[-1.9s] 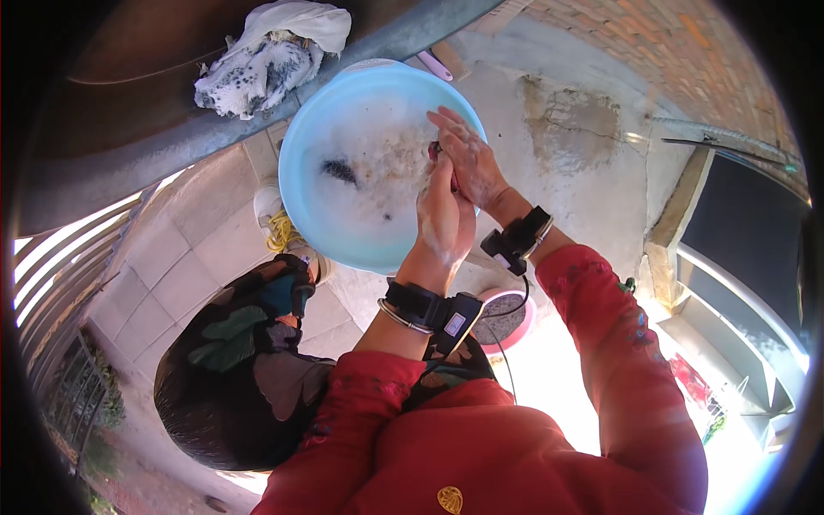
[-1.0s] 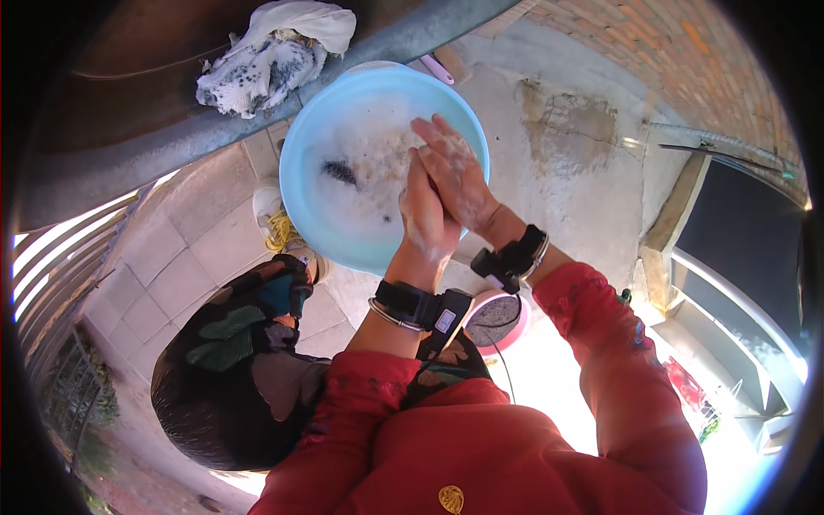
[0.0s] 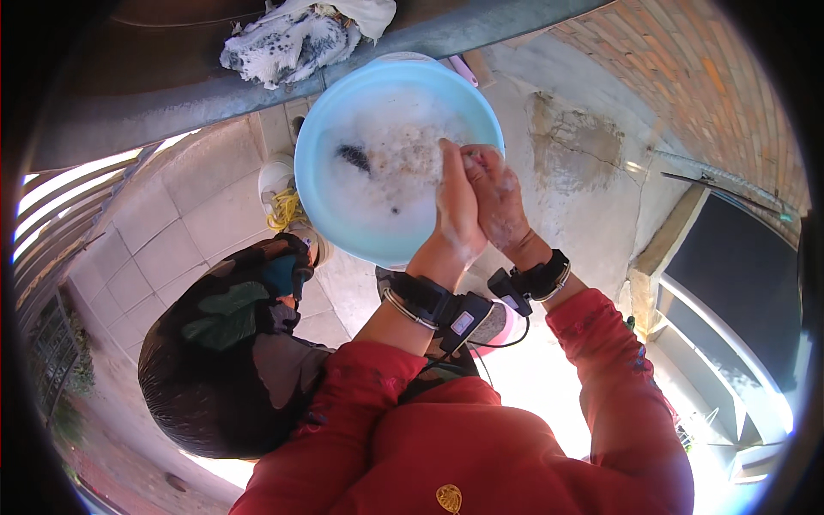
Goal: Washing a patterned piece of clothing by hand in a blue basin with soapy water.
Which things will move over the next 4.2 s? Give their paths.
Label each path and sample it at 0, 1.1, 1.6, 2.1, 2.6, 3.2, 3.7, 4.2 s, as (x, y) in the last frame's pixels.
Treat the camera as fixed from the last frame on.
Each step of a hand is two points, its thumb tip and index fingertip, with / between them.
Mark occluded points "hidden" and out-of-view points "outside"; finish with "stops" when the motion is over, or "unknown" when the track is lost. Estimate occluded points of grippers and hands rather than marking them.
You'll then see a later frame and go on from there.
small red patterned cloth: hidden hidden hidden hidden hidden (485, 153) (483, 165) (460, 48)
left hand: (442, 145)/(475, 150) (581, 199)/(537, 181) (575, 202)/(545, 189) (569, 201)/(534, 180) (553, 171)/(521, 153) (436, 110)/(496, 111) (425, 139)/(454, 143) (433, 141)/(445, 143)
right hand: (458, 165)/(452, 156) (537, 146)/(514, 141) (541, 157)/(516, 138) (541, 145)/(511, 142) (529, 156)/(512, 134) (520, 124)/(486, 115) (472, 163)/(477, 132) (452, 53)/(463, 29)

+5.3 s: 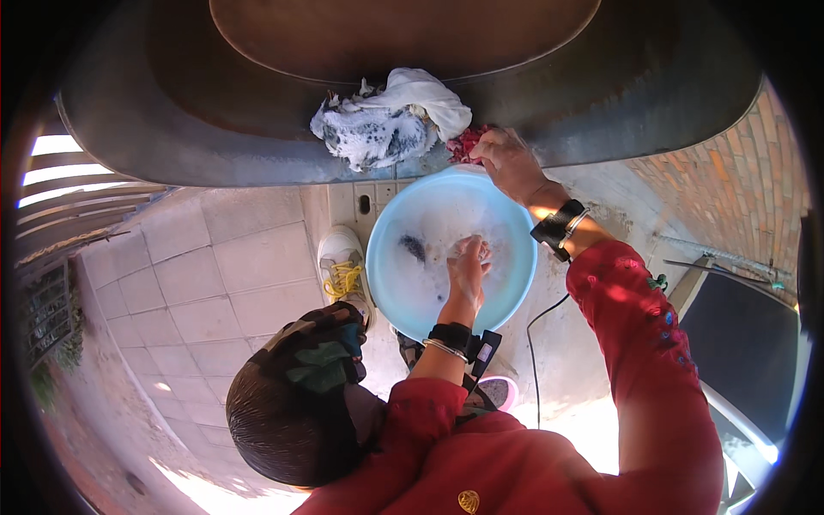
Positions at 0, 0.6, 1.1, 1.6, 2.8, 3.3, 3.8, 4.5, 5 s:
dark patterned garment: (413, 247) (418, 247) (452, 257) (455, 250) (472, 247) (466, 253) (465, 246) (471, 247) (474, 246)
left hand: (477, 236)/(478, 237) (422, 260)/(413, 257) (424, 246)/(449, 238) (450, 252)/(467, 245) (479, 272)/(472, 252) (457, 250)/(481, 241) (453, 249)/(475, 238) (471, 245)/(490, 235) (464, 243)/(488, 231)
right hand: (484, 167)/(472, 158) (436, 263)/(432, 248) (447, 291)/(446, 264) (454, 255)/(451, 237) (474, 242)/(478, 221) (474, 259)/(469, 241) (468, 270)/(464, 255) (476, 261)/(472, 238) (472, 265)/(471, 244)

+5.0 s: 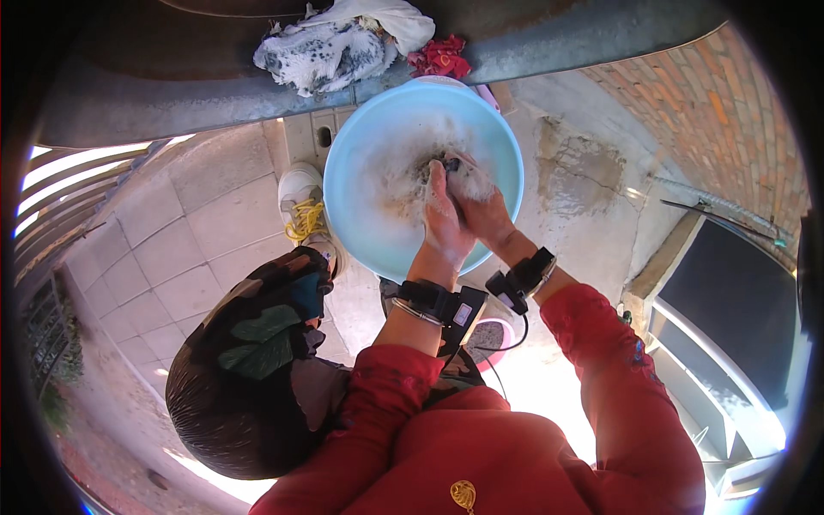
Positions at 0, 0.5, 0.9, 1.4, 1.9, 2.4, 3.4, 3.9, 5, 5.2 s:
dark patterned garment: (445, 167) (438, 172) (440, 168) (441, 169) (437, 161) (444, 160) (440, 158) (453, 162) (471, 187) (458, 182)
left hand: (435, 167)/(464, 153) (426, 170)/(456, 158) (427, 168)/(458, 155) (417, 170)/(452, 158) (420, 169)/(448, 159) (425, 165)/(457, 154) (438, 168)/(469, 158) (433, 171)/(477, 157) (443, 157)/(469, 150) (446, 176)/(466, 171)
right hand: (449, 194)/(446, 170) (446, 196)/(441, 173) (447, 191)/(444, 166) (442, 201)/(438, 176) (441, 196)/(436, 171) (450, 184)/(441, 161) (448, 176)/(440, 162) (463, 163)/(463, 159) (474, 194)/(474, 176) (449, 199)/(454, 182)

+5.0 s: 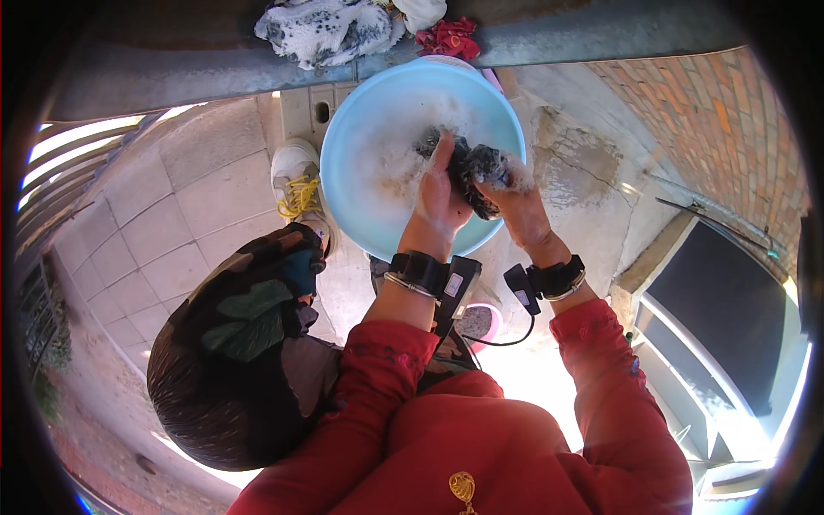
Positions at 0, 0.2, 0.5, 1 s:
dark patterned garment: (471, 170) (458, 164) (441, 167) (444, 164)
left hand: (444, 138)/(471, 132) (445, 158)/(466, 153) (449, 161)/(470, 149) (440, 161)/(463, 146)
right hand: (475, 177)/(476, 158) (448, 181)/(454, 164) (451, 174)/(447, 153) (436, 178)/(436, 147)

